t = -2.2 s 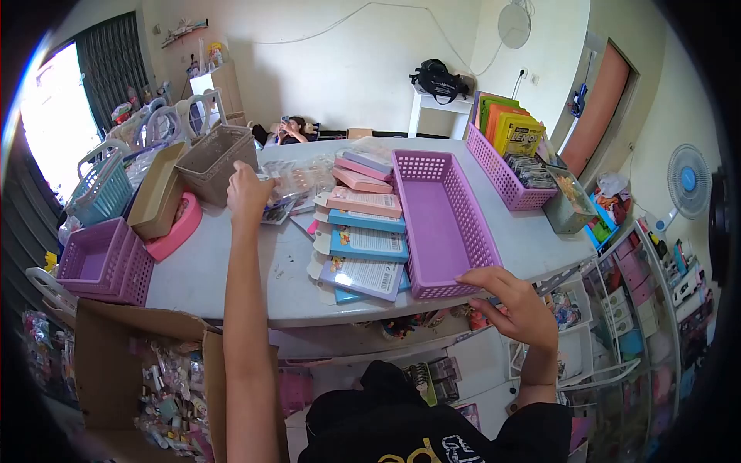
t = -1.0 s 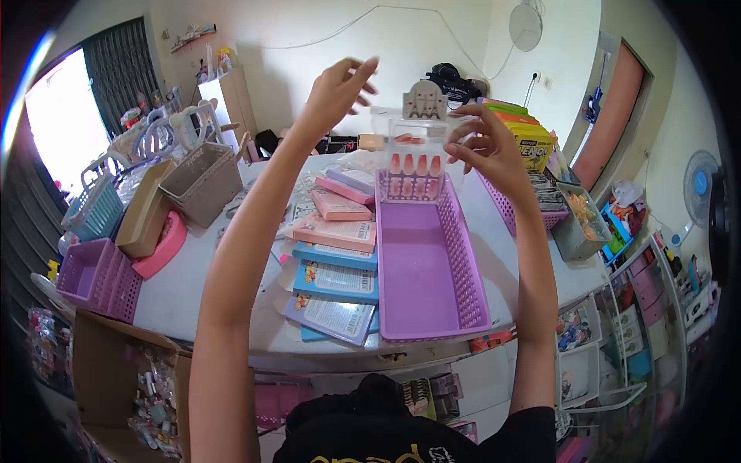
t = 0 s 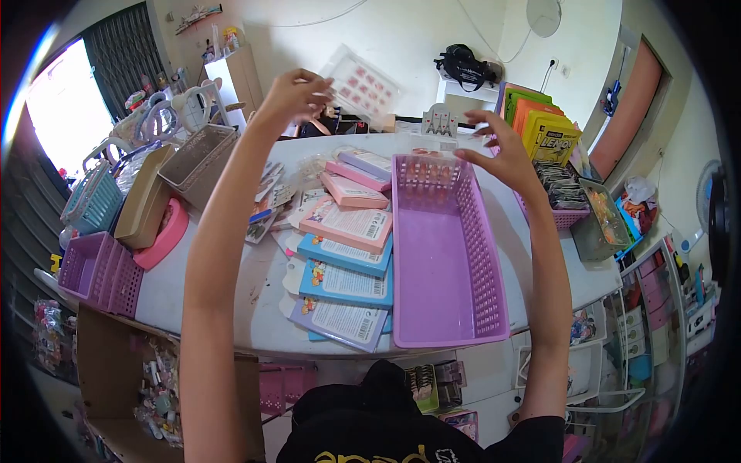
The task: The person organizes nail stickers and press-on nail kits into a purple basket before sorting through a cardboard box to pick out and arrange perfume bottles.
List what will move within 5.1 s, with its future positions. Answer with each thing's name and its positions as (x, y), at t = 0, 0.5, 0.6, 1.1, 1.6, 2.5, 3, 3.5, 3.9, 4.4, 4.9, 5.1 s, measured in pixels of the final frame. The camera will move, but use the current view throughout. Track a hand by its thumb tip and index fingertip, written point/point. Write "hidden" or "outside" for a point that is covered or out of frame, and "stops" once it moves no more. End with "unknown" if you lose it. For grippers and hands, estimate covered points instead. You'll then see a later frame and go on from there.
clear bag of pink patterned nails: (362, 87) (461, 154) (463, 188) (435, 170) (426, 175) (430, 183) (430, 183) (430, 183) (430, 183) hidden hidden hidden
lavender nail box with colourful cartoon nails: (366, 162) (366, 162) (366, 162) (366, 162) (367, 162) (352, 115) (397, 81) (431, 190) (465, 196) (435, 187) (432, 172) (431, 174)
pink nail box: (355, 176) (355, 176) (355, 176) (355, 176) (355, 176) (355, 176) (355, 176) (355, 176) (355, 176) (358, 173) (359, 150) (347, 121)
left hand: (330, 81)/(324, 83) (404, 92)/(405, 74) (428, 133)/(444, 104) (315, 130)/(314, 122) (348, 148)/(323, 155) (314, 97)/(311, 92) (371, 30)/(367, 18) (438, 109)/(436, 117) (451, 110)/(455, 114) (358, 157)/(320, 161) (339, 123)/(328, 122) (322, 92)/(313, 83)
right hand: (457, 155)/(467, 119) (498, 126)/(458, 98) (485, 135)/(435, 108) (440, 154)/(442, 117) (443, 179)/(460, 147) (438, 144)/(451, 118) (448, 133)/(435, 119) (474, 167)/(448, 104) (485, 202)/(437, 103) (444, 192)/(447, 162) (442, 170)/(457, 135) (441, 176)/(462, 132)

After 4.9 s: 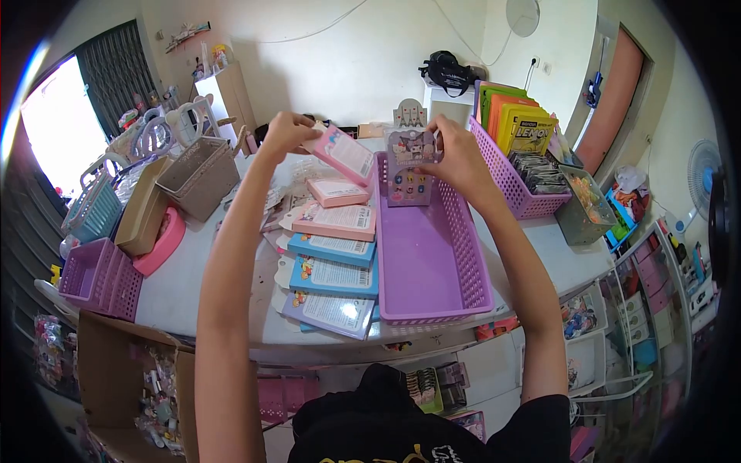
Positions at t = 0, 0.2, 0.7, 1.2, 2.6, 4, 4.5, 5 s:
lavender nail box with colourful cartoon nails: (410, 168) (408, 168) (388, 188) (388, 188) (388, 188) hidden hidden hidden
pink nail box: (342, 153) (327, 124) (433, 194) (447, 164) (408, 192) hidden hidden hidden
peach nail box: (338, 192) (338, 192) (338, 192) (338, 192) (342, 143) (408, 183) (413, 136) (413, 136)
peach nail box: (333, 221) (333, 221) (333, 221) (333, 221) (333, 221) (331, 153) (403, 162) (418, 186)
left hand: (323, 129)/(313, 129) (305, 100)/(297, 93) (422, 130)/(423, 115) (332, 172)/(296, 167) (330, 114)/(348, 110) (328, 177)/(307, 150) (424, 169)/(384, 144) (392, 183)/(366, 137)
right hand: (420, 165)/(432, 132) (419, 170)/(435, 127) (466, 121)/(402, 110) (451, 141)/(449, 115) (399, 145)/(393, 70) (411, 167)/(393, 125) (413, 201)/(416, 164) (437, 190)/(450, 156)

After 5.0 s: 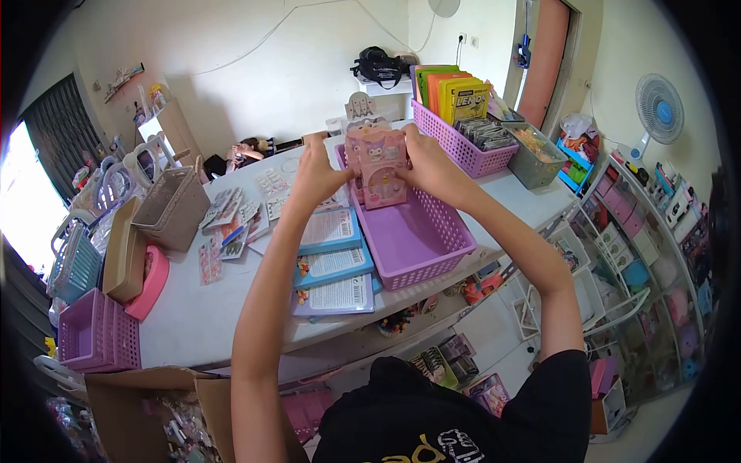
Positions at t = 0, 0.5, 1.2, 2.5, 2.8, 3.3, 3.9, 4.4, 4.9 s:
peach nail box: (380, 167) (374, 165) (374, 165) (368, 131) stops
blue nail box: (328, 229) (328, 229) (328, 229) (393, 156) (376, 176) (375, 170) (374, 156) (373, 143) (373, 143)
blue nail box: (332, 265) (332, 265) (332, 265) (331, 259) (333, 259) (323, 198) (381, 187) (379, 182) (383, 201)
lavender nail box with pink nails: (332, 296) (332, 296) (332, 296) (332, 296) (332, 296) (332, 296) (332, 296) (343, 289) (333, 147)
left hand: (356, 169)/(323, 134) (366, 185)/(358, 166) (330, 191)/(321, 155) (331, 274)/(313, 218) (322, 299)/(300, 239) (308, 197)/(279, 173) (412, 171)/(358, 164) (327, 325)/(321, 262) (347, 179)/(336, 144)
right hand: (398, 166)/(402, 134) (381, 187)/(396, 146) (396, 176)/(403, 128) (407, 177)/(407, 153) (396, 191)/(397, 172) (392, 185)/(411, 168) (395, 196)/(402, 177) (392, 190)/(419, 167) (411, 151)/(405, 177)

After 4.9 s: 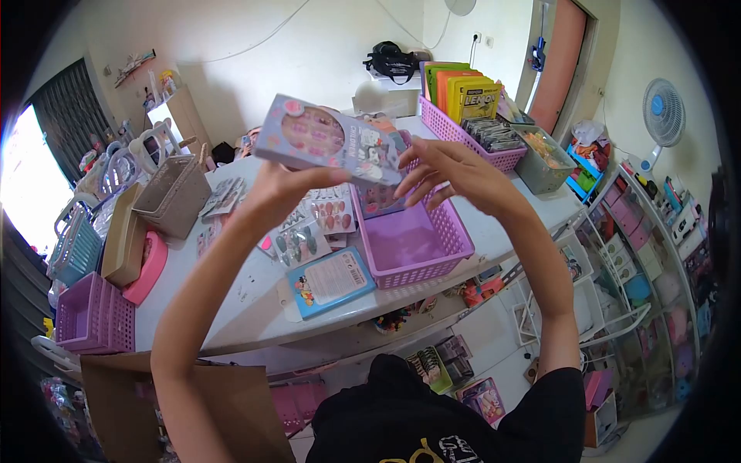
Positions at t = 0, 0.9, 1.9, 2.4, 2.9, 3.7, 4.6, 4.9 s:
lavender nail box with pink nails: (330, 141) (385, 186) (378, 215) hidden hidden hidden hidden hidden
blue nail box: (331, 281) (335, 285) (362, 187) (379, 181) (374, 187) (370, 189) (389, 158) (389, 158)
clear pack of dark green nails: (294, 240) (294, 240) (294, 240) (294, 240) (294, 240) (294, 240) (305, 256) (306, 251)
left hand: (342, 175)/(334, 138) (334, 325)/(308, 270) (399, 174)/(348, 175) (306, 205)/(281, 191) (253, 250)/(236, 236) (240, 222)/(240, 217) (297, 233)/(278, 217) (298, 235)/(278, 229)
right hand: (410, 149)/(404, 175) (401, 191)/(396, 164) (401, 208)/(399, 174) (398, 205)/(404, 188) (393, 195)/(366, 127) (390, 203)/(348, 135) (409, 205)/(381, 176) (416, 207)/(405, 191)

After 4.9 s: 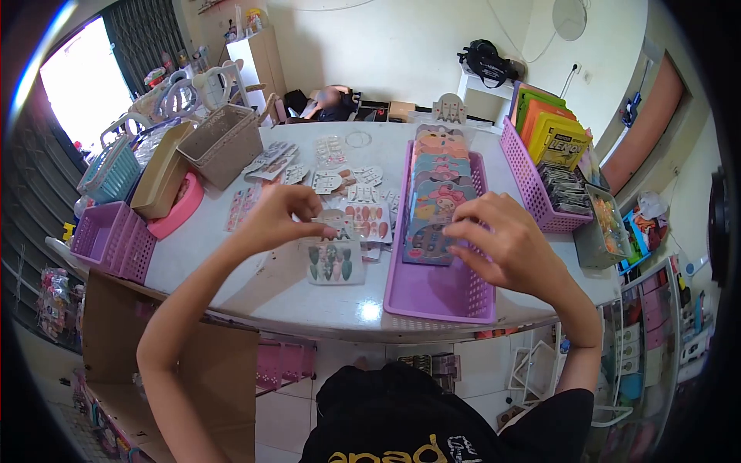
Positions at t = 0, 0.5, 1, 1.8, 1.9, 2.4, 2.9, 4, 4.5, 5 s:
clear pack of dark green nails: (333, 255) (450, 254) (431, 251) (439, 254) (449, 264) hidden hidden hidden hidden hidden
clear pack of coral and cream nails: (367, 216) (366, 218) (365, 219) (374, 197) (411, 219) (437, 253) (431, 242) hidden hidden hidden
clear pack of brown nails: hidden hidden hidden hidden hidden hidden (359, 233) (444, 250) (438, 253) (431, 249)
left hand: (331, 235)/(313, 221) (465, 228)/(438, 211) (371, 223)/(354, 182) (353, 177)/(345, 167) (387, 202)/(381, 187) (426, 241)/(417, 216) (328, 242)/(303, 241) (419, 234)/(402, 223) (358, 197)/(341, 168) (362, 183)/(347, 156)
right hand: (459, 253)/(454, 235) (467, 244)/(468, 206) (445, 244)/(452, 224) (458, 242)/(457, 201) (472, 233)/(470, 192) (461, 290)/(460, 279) (448, 297)/(440, 286) (473, 302)/(452, 293) (488, 257)/(482, 250) (461, 289)/(454, 289)

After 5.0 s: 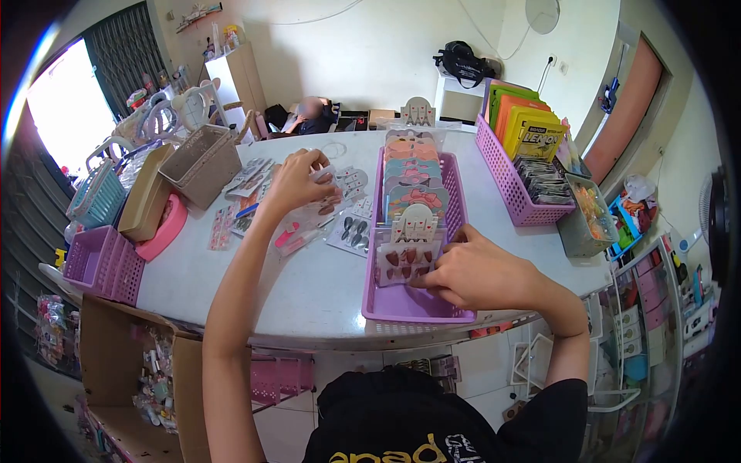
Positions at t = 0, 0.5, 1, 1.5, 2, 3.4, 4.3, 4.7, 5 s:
clear pack of brown nails: (408, 252) (409, 257) (415, 228) hidden hidden hidden hidden hidden hidden
clear pack of nude nails: (324, 191) (372, 192) (407, 266) (404, 258) hidden hidden hidden hidden hidden
clear pack of black nails: (353, 229) (353, 229) (357, 231) (351, 229) (405, 271) (407, 264) hidden hidden hidden
clear pack of magenta nails: (292, 238) (292, 238) hidden hidden hidden (332, 192) (407, 274) (410, 259) (410, 247)
clear pack of light green nails: hidden hidden hidden hidden hidden (297, 209) (295, 215) (283, 216) (322, 225)
left hand: (337, 193)/(322, 168) (368, 197)/(331, 142) (356, 210)/(348, 189) (360, 217)/(340, 202) (382, 264)/(373, 234) (342, 237)/(335, 142) (300, 243)/(291, 221) (269, 241)/(266, 231) (301, 266)/(292, 241)
right hand: (442, 290)/(435, 290) (432, 264)/(425, 220) (419, 284)/(419, 258) (410, 268)/(399, 189) (461, 279)/(452, 182) (439, 308)/(410, 269) (438, 272)/(445, 242) (402, 307)/(414, 294) (408, 298)/(401, 273)

